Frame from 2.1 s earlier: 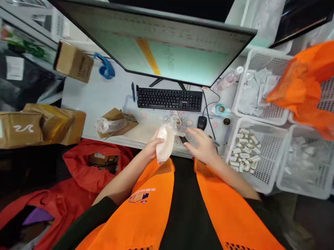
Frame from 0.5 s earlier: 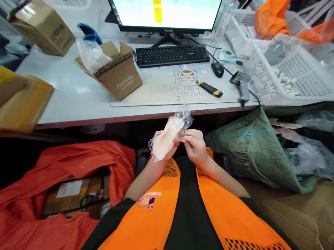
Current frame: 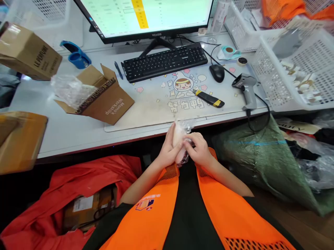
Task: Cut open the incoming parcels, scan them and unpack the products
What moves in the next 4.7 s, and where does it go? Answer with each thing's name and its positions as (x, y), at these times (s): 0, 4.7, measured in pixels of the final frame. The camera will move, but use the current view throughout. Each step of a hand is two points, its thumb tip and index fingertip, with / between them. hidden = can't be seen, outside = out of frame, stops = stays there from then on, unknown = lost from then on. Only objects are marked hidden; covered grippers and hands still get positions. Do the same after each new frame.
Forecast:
pale item in clear plastic bag: (181, 141) (47, 183)
small open Momo's Workshop carton: (102, 97) (78, 157)
grey barcode scanner: (247, 89) (145, 106)
right hand: (185, 143)/(184, 140) (119, 145)/(128, 139)

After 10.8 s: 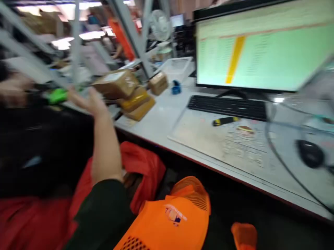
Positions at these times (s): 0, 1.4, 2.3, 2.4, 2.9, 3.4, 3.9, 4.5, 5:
black and yellow utility knife: (225, 121) (225, 121) (225, 121) (225, 121) (220, 119) (240, 136) (208, 158) (243, 142) (239, 161)
crumpled taped cardboard parcel with handwritten number: (116, 84) (199, 122) (176, 128) (175, 131) (177, 124) (173, 126) (185, 127) (186, 127) (172, 126)

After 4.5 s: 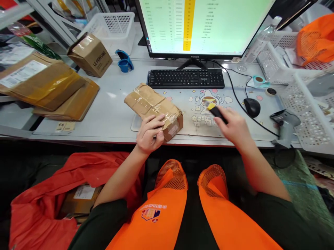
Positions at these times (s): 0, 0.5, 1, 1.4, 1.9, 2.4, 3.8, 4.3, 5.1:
black and yellow utility knife: (216, 112) (215, 132) (195, 117) (175, 116) (221, 109) (179, 123) (187, 118) (252, 107) (240, 123)
crumpled taped cardboard parcel with handwritten number: (154, 111) (136, 114) (146, 102) (145, 102) (149, 104) (179, 116) (182, 115) (185, 116) (185, 116)
left hand: (158, 132)/(158, 133) (119, 126)/(115, 120) (164, 111)/(158, 104) (154, 116)/(157, 113) (130, 98)/(126, 87) (165, 126)/(158, 115) (165, 114)/(168, 94) (161, 110)/(168, 100) (168, 100)/(166, 109)
right hand: (213, 120)/(214, 108) (215, 138)/(214, 125) (193, 122)/(191, 110) (178, 124)/(173, 111) (220, 113)/(216, 102) (187, 128)/(182, 116) (191, 120)/(187, 111) (246, 108)/(249, 107) (191, 125)/(198, 121)

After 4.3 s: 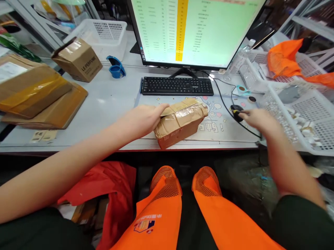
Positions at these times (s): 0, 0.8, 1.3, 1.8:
black and yellow utility knife: (239, 113) (230, 128) stops
flat white product box: hidden (187, 120) (187, 114) (178, 120)
left hand: (158, 116)/(164, 106) (165, 107)/(163, 116) (182, 126)/(179, 120) (170, 131)/(167, 132)
right hand: (234, 114)/(236, 114) (187, 131)/(193, 126) (192, 138)/(196, 135) (197, 112)/(200, 104)

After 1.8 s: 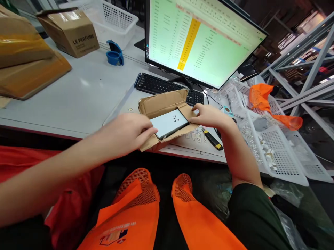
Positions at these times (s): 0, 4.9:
flat white product box: (168, 123) (118, 112)
left hand: (158, 131)/(154, 131) (120, 127)/(75, 105)
right hand: (187, 119)/(191, 113) (229, 146)/(231, 148)

